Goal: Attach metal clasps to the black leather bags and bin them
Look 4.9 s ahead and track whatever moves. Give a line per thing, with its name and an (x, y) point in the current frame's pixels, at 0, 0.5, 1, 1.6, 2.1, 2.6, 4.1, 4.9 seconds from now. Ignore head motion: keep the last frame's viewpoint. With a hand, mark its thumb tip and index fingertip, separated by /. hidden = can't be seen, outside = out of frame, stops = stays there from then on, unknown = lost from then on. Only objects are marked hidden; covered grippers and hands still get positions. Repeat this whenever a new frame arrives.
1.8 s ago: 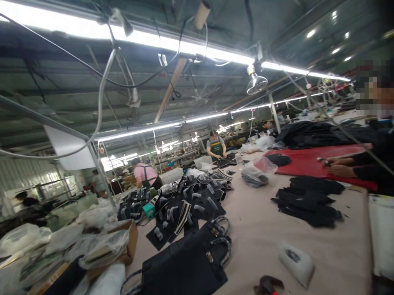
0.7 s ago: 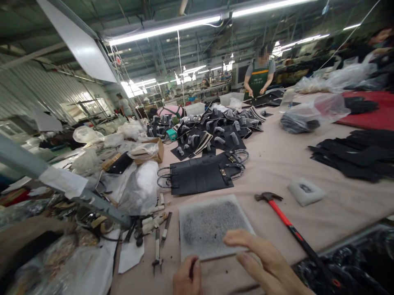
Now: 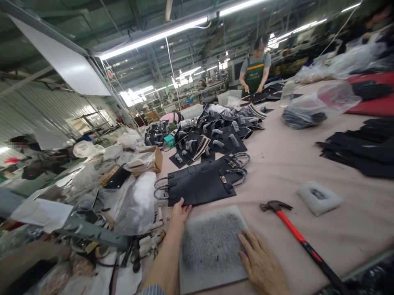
black leather bag with handles: (200, 184) (192, 172) (190, 200) (195, 212) (203, 219) (201, 221) (202, 218) (203, 214)
wide two-prong metal punch: (155, 276) (155, 276) (155, 276) (155, 276) (155, 276) (155, 276) (152, 282) (199, 239)
left hand: (184, 199)/(182, 199) (174, 174)/(172, 171) (172, 202)/(171, 199) (170, 196)/(167, 192) (200, 263)/(198, 248) (198, 267)/(196, 249) (155, 284)/(154, 284) (208, 242)/(205, 238)
right hand: (242, 251)/(238, 235) (250, 249)/(245, 235) (230, 223)/(228, 200) (225, 250)/(229, 245) (236, 264)/(230, 247) (232, 264)/(228, 247) (237, 262)/(230, 243) (237, 261)/(230, 242)

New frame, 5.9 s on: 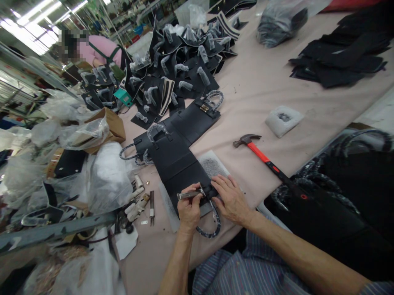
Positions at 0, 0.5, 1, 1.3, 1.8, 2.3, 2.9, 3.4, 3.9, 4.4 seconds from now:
wide two-prong metal punch: (191, 194) (194, 196) (196, 196) (196, 200) (195, 200) (197, 196) (197, 188) (195, 188) (199, 190) (199, 189)
left hand: (198, 193)/(197, 190) (201, 193)/(199, 190) (203, 194)/(202, 192) (202, 196)/(202, 195) (202, 195)/(201, 193) (203, 193)/(204, 192) (203, 189)/(205, 186) stops

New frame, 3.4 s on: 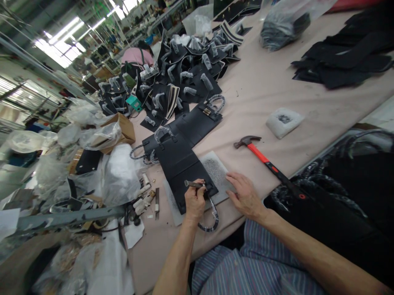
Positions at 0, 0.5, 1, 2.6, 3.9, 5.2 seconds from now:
red and black claw hammer: (269, 165) (269, 165) (269, 165) hidden (267, 182) (254, 170)
wide two-prong metal punch: (195, 184) (199, 187) (199, 186) (201, 187) (203, 187) (200, 207)
left hand: (202, 187)/(203, 183) (204, 188)/(205, 184) (204, 188)/(206, 183) (205, 189)/(207, 185) (204, 192)/(208, 187) (203, 205)/(204, 197)
right hand: (229, 190)/(224, 178) (234, 189)/(230, 178) (238, 184)/(235, 175) unknown

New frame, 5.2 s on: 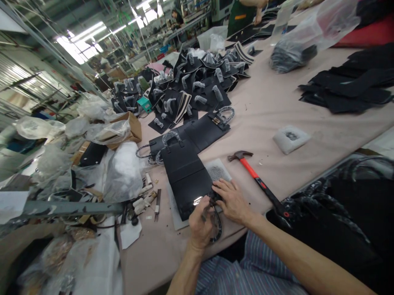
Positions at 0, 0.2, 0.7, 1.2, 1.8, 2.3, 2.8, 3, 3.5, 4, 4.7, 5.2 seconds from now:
wide two-prong metal punch: (206, 211) (206, 210) (203, 207) (184, 212) (161, 218) (163, 222) (167, 221) (167, 220) (168, 219) (170, 219) (175, 212) (172, 214)

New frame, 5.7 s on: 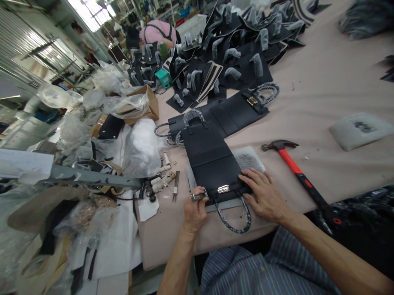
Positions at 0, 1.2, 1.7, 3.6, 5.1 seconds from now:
red and black claw hammer: (302, 177) hidden (250, 195) (318, 175) (318, 175)
wide two-prong metal punch: (198, 196) (201, 190) (204, 191) (177, 191) (178, 211)
left hand: (203, 197)/(205, 194) (204, 199)/(207, 191) (204, 199)/(206, 193) (188, 183)/(188, 180) (209, 202)/(214, 201)

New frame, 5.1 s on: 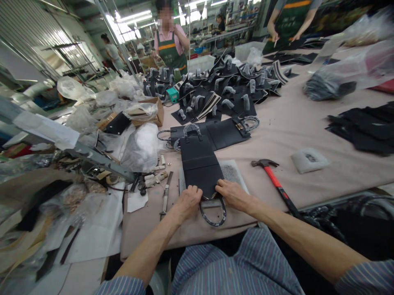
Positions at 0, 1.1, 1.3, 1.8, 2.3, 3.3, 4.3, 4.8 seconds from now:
narrow dark metal punch: (169, 180) (169, 180) (169, 180) (169, 180) (167, 176) (191, 186) (193, 187) (195, 187)
left hand: (194, 196)/(198, 197) (189, 205)/(195, 195) (191, 208)/(196, 196) (169, 181)/(164, 185) (168, 184)/(165, 185) (197, 188)/(198, 187) (199, 188)/(201, 186) (201, 188)/(202, 186)
right hand: (222, 191)/(218, 193) (226, 195)/(219, 182) (227, 194)/(220, 181) (229, 193)/(221, 180) stops

